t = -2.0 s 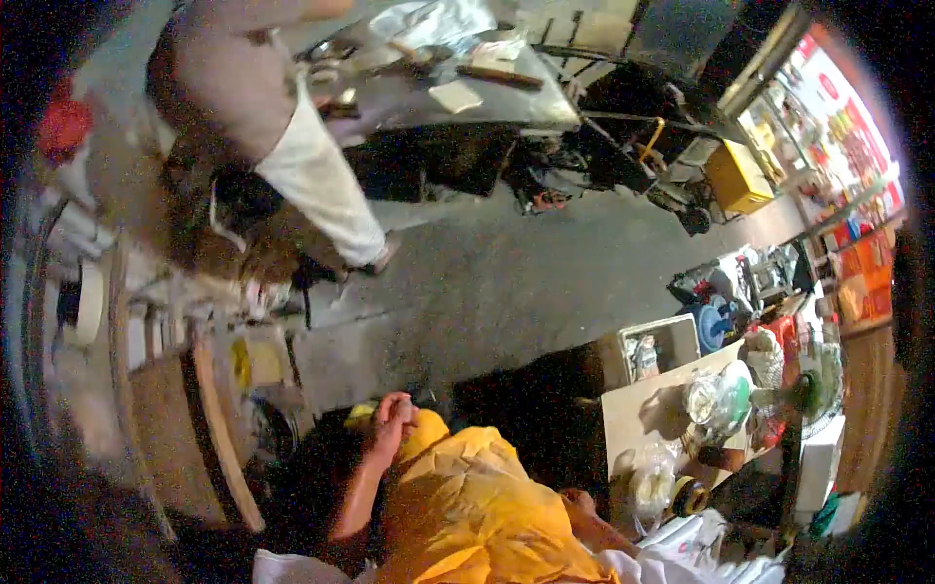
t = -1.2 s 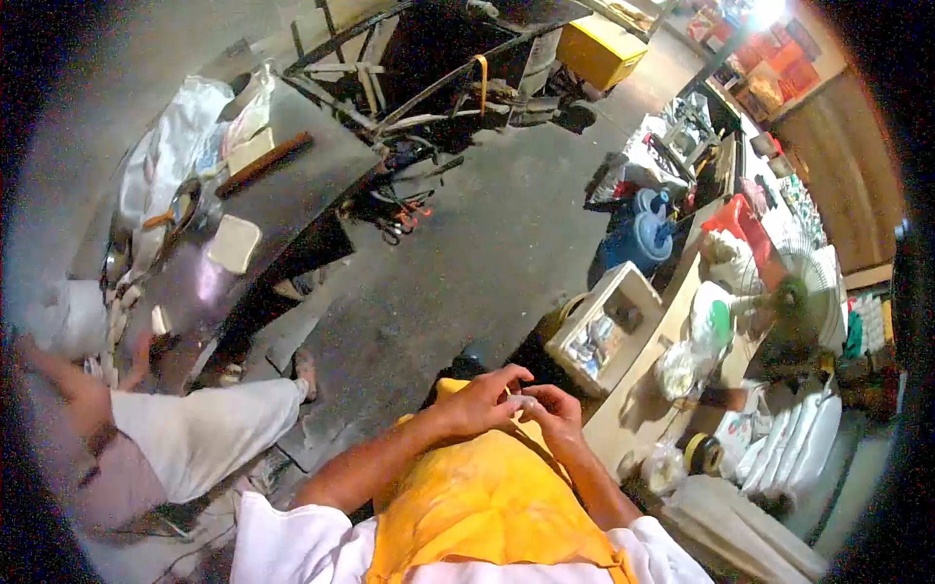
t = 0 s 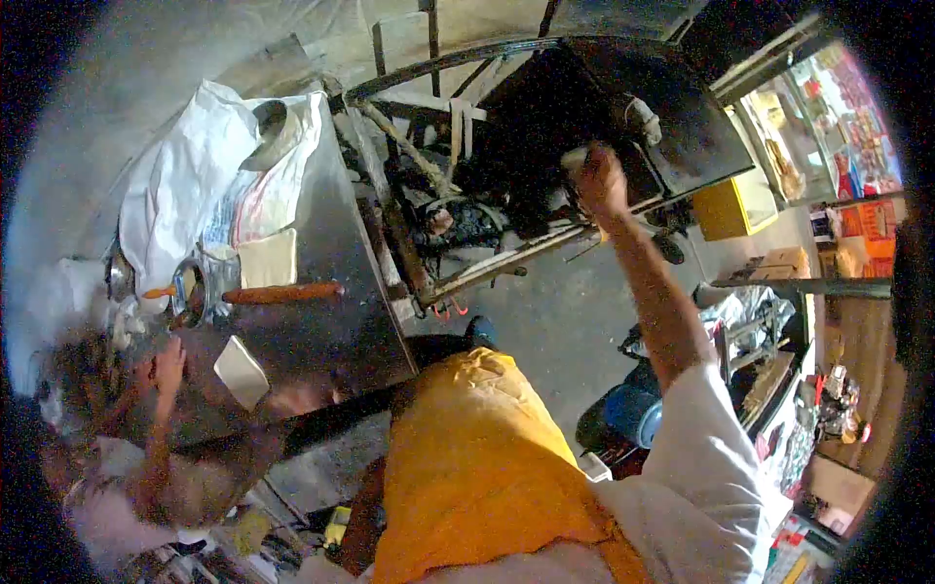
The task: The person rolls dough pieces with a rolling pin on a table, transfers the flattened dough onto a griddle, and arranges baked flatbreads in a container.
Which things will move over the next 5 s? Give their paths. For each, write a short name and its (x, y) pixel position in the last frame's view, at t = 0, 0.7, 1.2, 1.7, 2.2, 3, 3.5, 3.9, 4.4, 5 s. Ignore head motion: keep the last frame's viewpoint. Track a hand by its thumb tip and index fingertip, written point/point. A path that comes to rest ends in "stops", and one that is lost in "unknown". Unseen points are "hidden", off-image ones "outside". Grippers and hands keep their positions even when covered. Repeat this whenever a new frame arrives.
wooden rolling pin: (283, 293) (283, 293) (283, 293) (283, 293) (283, 293) (328, 334) (320, 336) (323, 335) (356, 376) (351, 383)
flat square dough sheet: (267, 260) (267, 260) (267, 260) (267, 260) (267, 260) (285, 253) (264, 219) (277, 200) stops
flat square dough sheet: (241, 372) (241, 372) (241, 372) (241, 372) (241, 372) (241, 372) (241, 372) (241, 372) (247, 375) (285, 303)
left hand: (381, 455)/(379, 454) (423, 446)/(421, 446) (436, 450)/(434, 449) (440, 448)/(439, 447) (367, 426)/(378, 421) (256, 254)/(245, 253) (234, 214)/(237, 208) (227, 318)/(226, 310) (233, 360)/(226, 356) (273, 362)/(274, 357)
right hand: (576, 175)/(582, 165) (529, 397)/(515, 398) (542, 392)/(531, 387) (544, 370)/(539, 373) (400, 343)/(393, 323) (365, 329)/(353, 303) (359, 325)/(347, 302) (361, 328)/(354, 303) (389, 353)/(380, 336) (395, 367)/(390, 347)

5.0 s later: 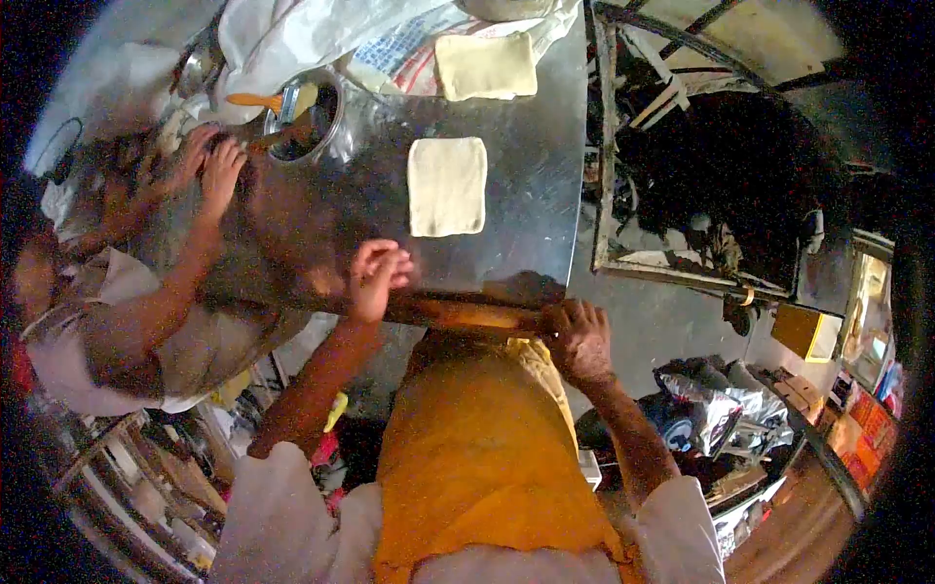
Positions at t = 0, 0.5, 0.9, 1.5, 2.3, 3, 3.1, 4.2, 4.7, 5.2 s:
wooden rolling pin: (479, 315) (454, 166) (485, 300) (505, 307) (474, 214) (476, 199) (478, 200) (525, 205) (524, 226) (474, 227)
flat square dough sheet: (447, 185) (447, 185) (449, 186) (510, 132) (528, 121) stops
left hand: (396, 252)/(397, 244) (442, 131)/(414, 86) (437, 150)/(432, 127) (467, 116)/(460, 111) (189, 140)/(187, 135) (335, 175)/(332, 157) (332, 163)/(329, 143) (457, 240)/(443, 205) (466, 206)/(441, 172) (462, 174)/(440, 127)
right hand: (546, 327)/(553, 304) (496, 168)/(506, 121) (549, 312)/(550, 290) (556, 329)/(562, 309) (529, 251)/(546, 216) (532, 243)/(535, 205) (531, 243)/(533, 205) (569, 269)/(576, 238) (567, 284)/(574, 256) (520, 256)/(535, 208)

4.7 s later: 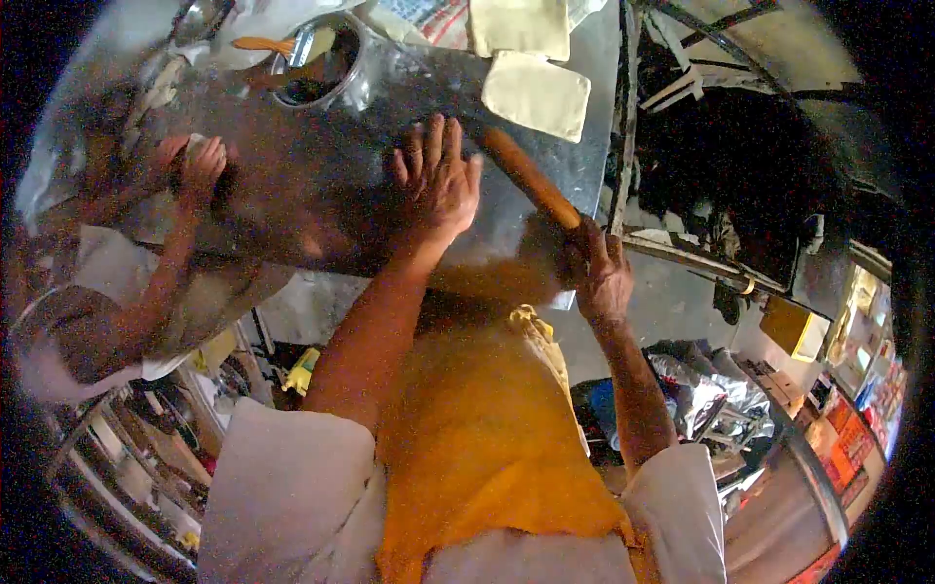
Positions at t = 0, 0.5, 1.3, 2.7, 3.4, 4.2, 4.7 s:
wooden rolling pin: (538, 185) (487, 181) (472, 179) (481, 58) (503, 94) (529, 122) (539, 120)
pale dough piece: (464, 180) (462, 178) (462, 178) (476, 129) hidden hidden hidden
left hand: (478, 160)/(454, 122) (479, 125)/(460, 75) (475, 107)/(460, 61) (479, 115)/(480, 106) (512, 173)/(506, 138) (529, 172)/(518, 125) (515, 164)/(494, 104)
right hand: (577, 250)/(586, 222) (532, 216)/(553, 167) (522, 215)/(524, 183) (486, 168)/(504, 169) (552, 175)/(567, 133) (583, 190)/(599, 158) (589, 188)/(605, 160)

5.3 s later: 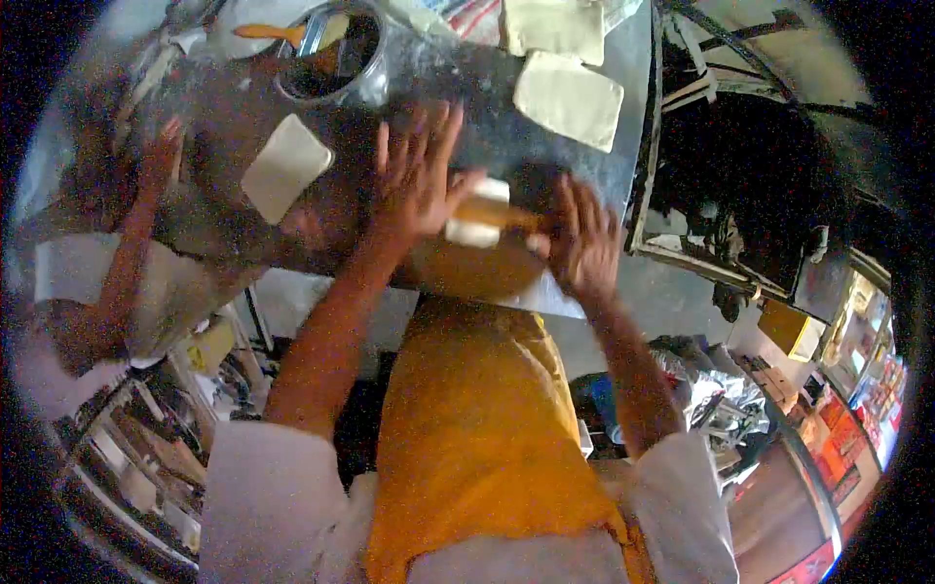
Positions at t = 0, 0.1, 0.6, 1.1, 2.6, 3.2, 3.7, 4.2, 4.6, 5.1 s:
wooden rolling pin: (494, 215) (494, 229) (492, 204) (484, 179) (465, 190) (448, 246) (444, 219) (500, 258) (514, 285) (479, 279)
pale dough piece: (478, 210) (478, 210) (478, 210) (478, 210) (478, 210) (478, 210) (478, 210) (478, 210) (507, 227) (459, 198)
left hand: (478, 181)/(458, 116) (478, 198)/(460, 134) (482, 165)/(463, 104) (476, 128)/(453, 75) (437, 154)/(421, 108) (424, 235)/(406, 181) (425, 202)/(404, 135) (464, 224)/(455, 179) (489, 196)/(481, 191) (375, 222)/(369, 201)
right hand: (531, 235)/(562, 181) (530, 249)/(561, 196) (534, 209)/(568, 160) (526, 174)/(558, 123) (509, 229)/(540, 177) (489, 277)/(522, 220) (487, 231)/(523, 172) (547, 276)/(545, 246) (567, 297)/(569, 276) (551, 291)/(549, 263)

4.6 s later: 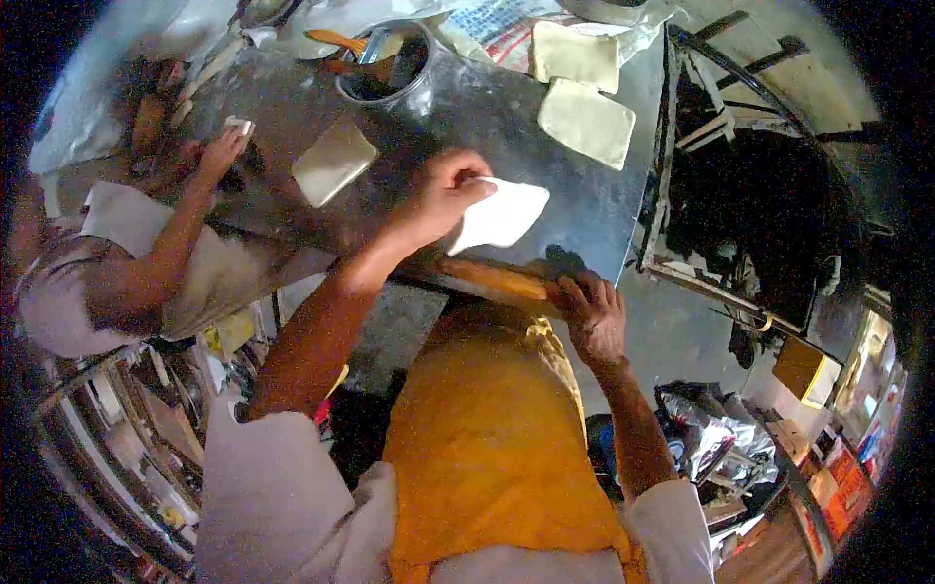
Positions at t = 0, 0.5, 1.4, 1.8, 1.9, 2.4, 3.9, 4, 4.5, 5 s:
wooden rolling pin: (511, 282) (477, 269) (481, 209) (471, 153) (475, 176) (496, 264) (501, 192) (499, 212) (487, 191) (573, 260)
pale dough piece: (498, 213) (470, 201) (470, 201) (470, 201) (470, 201) (470, 201) (470, 201) (470, 201) (470, 201) (483, 205)
left hand: (487, 188)/(482, 184) (388, 209)/(387, 191) (463, 221)/(439, 165) (461, 127)/(449, 92) (465, 172)/(439, 125) (474, 319)/(452, 271) (500, 139)/(481, 91) (494, 169)/(476, 112) (498, 150)/(491, 93) (437, 185)/(423, 168)
right hand: (566, 302)/(568, 280) (546, 290)/(545, 261) (524, 224)/(534, 181) (500, 129)/(518, 79) (512, 173)/(526, 123) (552, 279)/(550, 252) (543, 235)/(570, 194) (540, 253)/(560, 213) (524, 232)/(557, 184) (604, 320)/(611, 297)

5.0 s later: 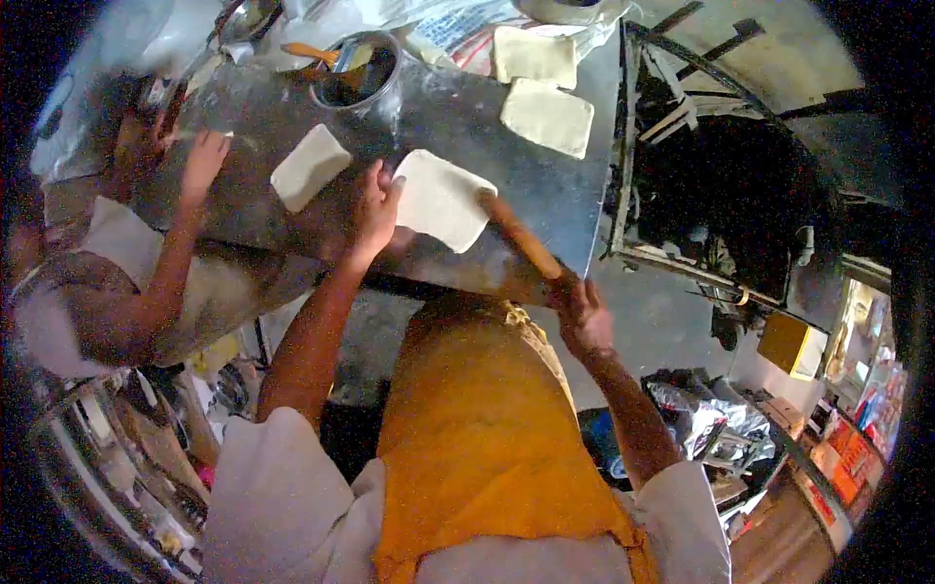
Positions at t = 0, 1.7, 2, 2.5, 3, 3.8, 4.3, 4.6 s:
wooden rolling pin: (529, 244) (521, 235) (514, 227) (517, 195) (515, 192) (532, 190) (550, 198) (547, 199)
pale dough piece: (443, 200) (467, 102) stops
pale dough piece: hidden hidden hidden hidden hidden (485, 141) (507, 195) (485, 210)
left hand: (397, 184)/(384, 169) (243, 69)/(239, 67) (305, 92)/(300, 84) (394, 174)/(395, 158) (370, 138)/(371, 120) (464, 154)/(465, 121) (498, 211)/(507, 182) (486, 227)/(464, 189)
right hand: (565, 300)/(570, 276) (562, 246)/(585, 228) (562, 246)/(576, 220) (560, 228)/(573, 201) (556, 218)/(574, 191) (571, 233)/(581, 202) (583, 261)/(593, 230) (580, 259)/(591, 229)

